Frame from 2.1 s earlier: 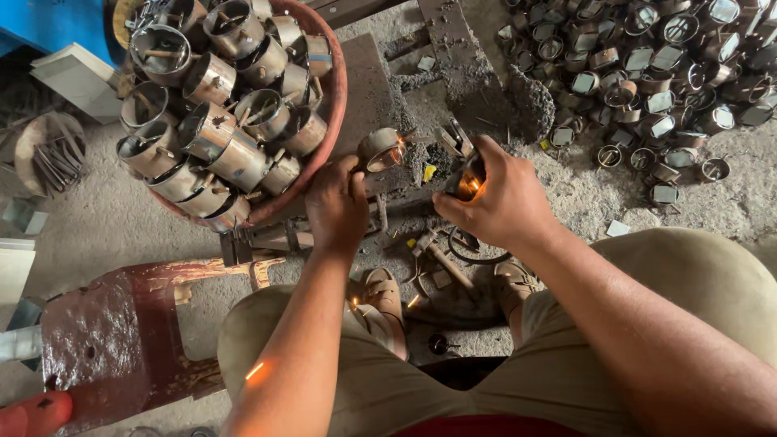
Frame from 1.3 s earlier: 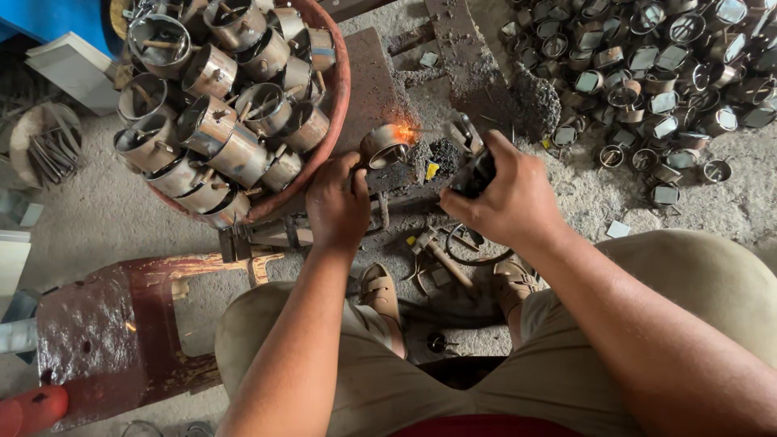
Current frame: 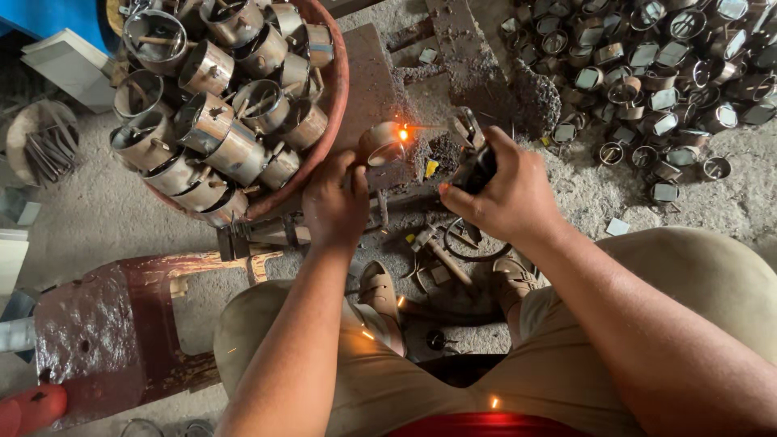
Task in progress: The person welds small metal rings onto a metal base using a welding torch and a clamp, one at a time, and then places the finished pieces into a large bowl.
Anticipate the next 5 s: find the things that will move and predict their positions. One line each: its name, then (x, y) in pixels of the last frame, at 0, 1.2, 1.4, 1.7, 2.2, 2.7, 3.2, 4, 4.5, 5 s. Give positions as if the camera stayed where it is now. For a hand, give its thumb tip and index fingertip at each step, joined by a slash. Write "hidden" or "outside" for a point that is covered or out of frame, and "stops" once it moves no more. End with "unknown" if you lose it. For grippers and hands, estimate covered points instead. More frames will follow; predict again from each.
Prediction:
black welding electrode holder: (476, 164) (489, 142) (489, 145) (485, 153) (465, 167) (465, 166) (594, 102) (655, 54) (566, 112) (565, 113)
metal ring with pin: (382, 142) (384, 140) (393, 148) (384, 150) (386, 154) (387, 155) (379, 147) outside hidden hidden
left hand: (360, 168)/(354, 154) (360, 165)/(355, 156) (360, 166)/(361, 158) (350, 172)/(352, 163) (350, 175)/(351, 168) (354, 176)/(348, 161) (350, 167)/(349, 169) (438, 148)/(430, 94) (336, 223)/(325, 205) (168, 141)/(169, 139)
right hand: (448, 192)/(476, 157) (457, 170)/(485, 135) (459, 169)/(490, 136) (458, 182)/(485, 151) (440, 193)/(469, 168) (439, 190)/(467, 157) (628, 56)/(595, 70) (628, 38)/(672, 22) (595, 65)/(577, 61) (562, 113)/(558, 83)

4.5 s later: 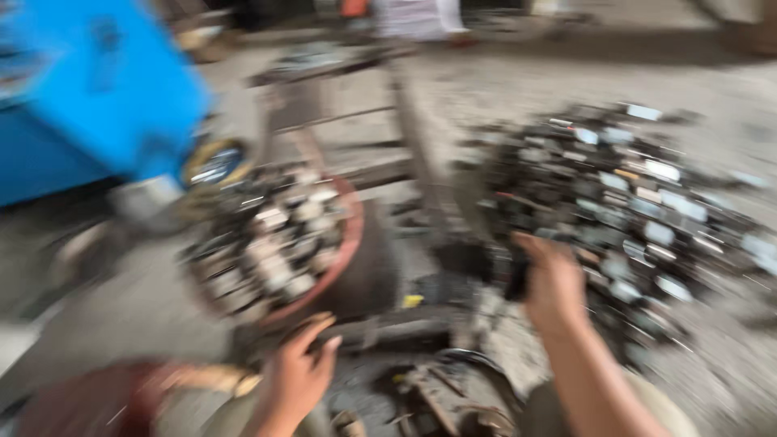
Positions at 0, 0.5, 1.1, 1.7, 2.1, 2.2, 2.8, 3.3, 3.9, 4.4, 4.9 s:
black welding electrode holder: (520, 267) (520, 268) (517, 263) (503, 265) (456, 264) (454, 263) (470, 262) (473, 272) (476, 269) (478, 274) (471, 281)
metal ring with pin: (231, 194) (231, 194) (248, 194) (205, 187) (339, 267) (358, 280) (378, 277) (385, 269) (394, 268) (395, 272) (406, 277)
left hand: (335, 337)/(328, 320) (223, 255)/(222, 254) (239, 221)/(249, 204) (218, 210)/(215, 194) (345, 282)/(338, 263) (367, 296)/(361, 275) (389, 299)/(382, 272) (394, 291)/(362, 247) (404, 293)/(361, 245) (404, 298)/(365, 248) (409, 302)/(382, 251)
right hand: (535, 238)/(523, 233) (518, 267)/(512, 246) (511, 240)/(508, 244) (502, 244)/(503, 246) (466, 275)/(453, 233) (460, 282)/(445, 236) (439, 270)/(453, 258) (444, 275)/(458, 262) (441, 276)/(459, 266) (443, 279)/(462, 269) (437, 283)/(457, 276)

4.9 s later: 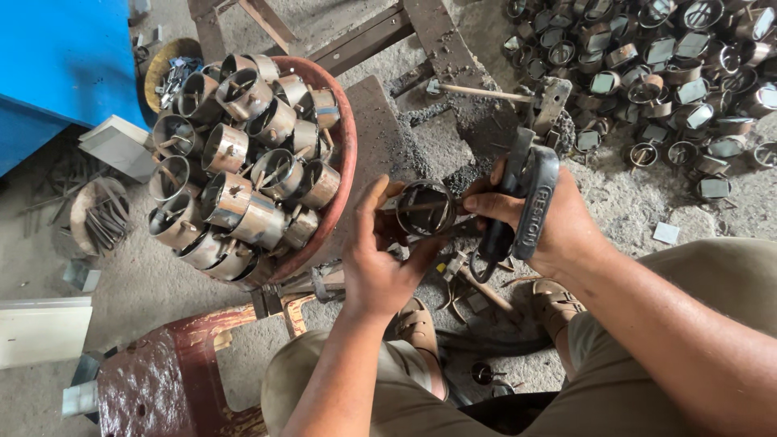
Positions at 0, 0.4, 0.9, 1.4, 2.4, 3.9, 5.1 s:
black welding electrode holder: (520, 188) (514, 185) (516, 171) (484, 180) (468, 186) (464, 188) (475, 163)
metal ring with pin: (425, 209) (427, 207) (401, 176) (392, 178) (386, 175) (393, 188) (388, 173)
left hand: (436, 237)/(383, 180) (408, 219)/(405, 202) (385, 197)/(378, 189) (368, 202)/(369, 191) (363, 199)/(360, 179) (367, 203)/(367, 198) (367, 201)/(359, 194)
right hand: (471, 202)/(498, 186) (470, 203)/(489, 185) (505, 174)/(505, 146) (456, 217)/(491, 153) (448, 217)/(464, 161) (442, 222)/(467, 187) (452, 199)/(486, 141)

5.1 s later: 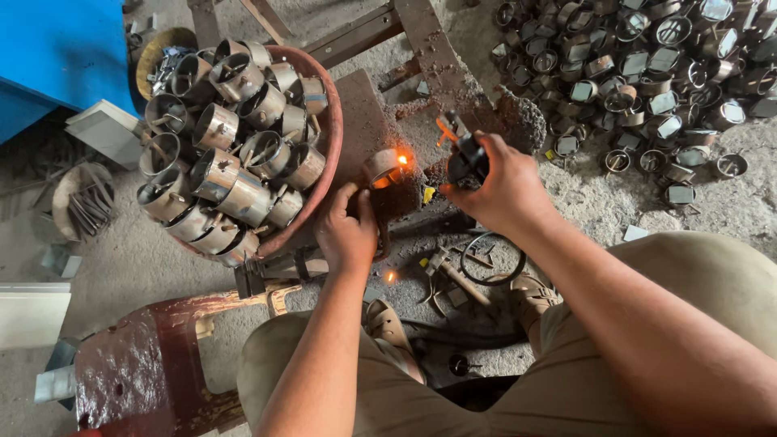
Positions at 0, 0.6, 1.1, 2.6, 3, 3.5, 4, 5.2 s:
black welding electrode holder: (467, 160) (474, 170) (652, 85) (524, 112) (465, 172) (453, 176) (448, 181) (451, 184)
metal ring with pin: (385, 168) (376, 180) hidden hidden hidden hidden hidden hidden
metal ring with square plate: (236, 78) (236, 78) (236, 78) (376, 183) (374, 174) (371, 176) (371, 174) (376, 171)
left hand: (364, 193)/(356, 186) (360, 196)/(354, 193) (437, 191)/(434, 180) (345, 196)/(348, 185) (347, 191)/(347, 179) (342, 195)/(342, 181) (343, 196)/(341, 179) (349, 198)/(349, 181)
right hand: (444, 193)/(478, 140) (458, 207)/(485, 160) (737, 27)/(643, 38) (502, 120)/(517, 103) (444, 213)/(472, 146) (437, 224)/(461, 150) (430, 227)/(454, 155) (429, 224)/(452, 159)

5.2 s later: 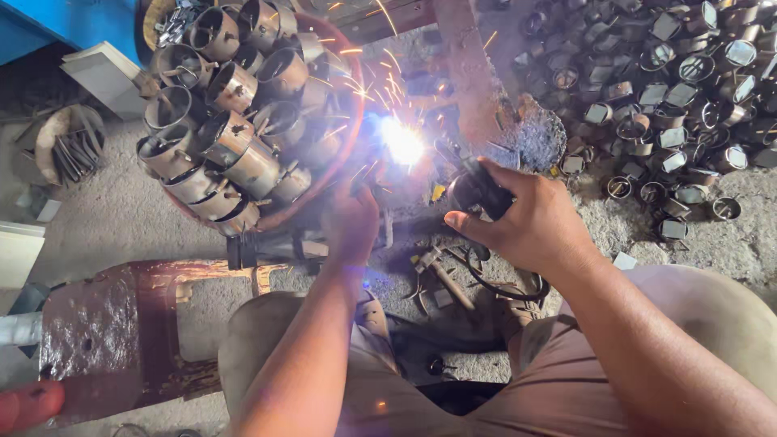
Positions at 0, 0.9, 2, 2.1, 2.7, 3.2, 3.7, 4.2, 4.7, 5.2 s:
black welding electrode holder: (478, 188) (472, 184) (600, 128) (615, 131) (665, 148) (654, 139) (625, 141) (525, 153) (474, 182) (461, 192)
metal ring with square plate: (391, 164) (392, 165) (386, 191) (379, 212) outside hidden hidden hidden hidden hidden
metal ring with square plate: (226, 137) (226, 137) (226, 137) (226, 137) (226, 137) (232, 143) (260, 147) (390, 167) (378, 173) (380, 174)
left hand: (360, 187)/(362, 170) (362, 187)/(362, 179) (371, 187)/(376, 177) (371, 201)/(380, 186) (366, 75)/(358, 56) (249, 151)/(255, 147) (281, 148)/(279, 145) (370, 184)/(369, 177) (347, 190)/(345, 175) (350, 190)/(349, 174)
right hand: (450, 226)/(481, 163) (447, 218)/(470, 174) (628, 99)/(596, 103) (640, 96)/(608, 95) (707, 106)/(681, 99) (702, 100)/(668, 99) (671, 100)/(656, 95) (519, 157)/(531, 110) (451, 227)/(479, 149) (441, 243)/(464, 160)

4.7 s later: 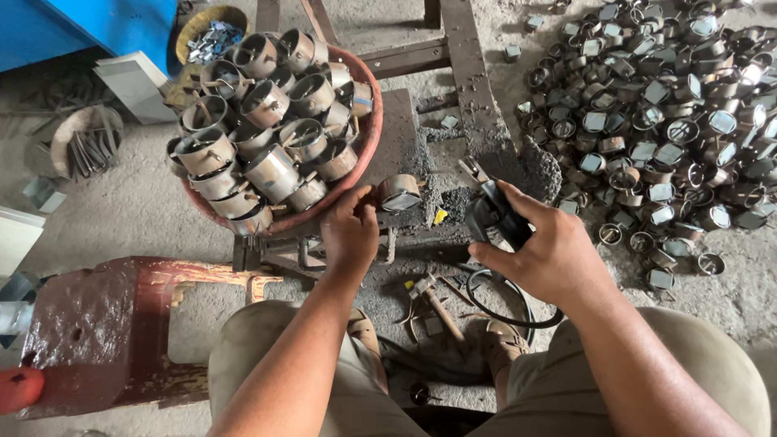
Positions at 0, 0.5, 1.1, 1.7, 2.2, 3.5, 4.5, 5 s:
black welding electrode holder: (498, 212) (485, 220) (484, 219) (484, 222) (489, 220) (499, 237) (503, 211) (532, 186)
left hand: (368, 205)/(368, 190) (371, 205)/(372, 190) (372, 203)/(373, 190) (374, 206)/(376, 191) (405, 211)/(386, 176) (403, 201)/(405, 179) (399, 201)/(398, 188) (400, 201)/(393, 177)
right hand: (472, 251)/(505, 184) (461, 265)/(489, 191) (461, 261)/(491, 189) (463, 265)/(491, 194) (465, 245)/(480, 210) (509, 213)/(491, 234) (483, 247)/(493, 191) (502, 211)/(547, 162)

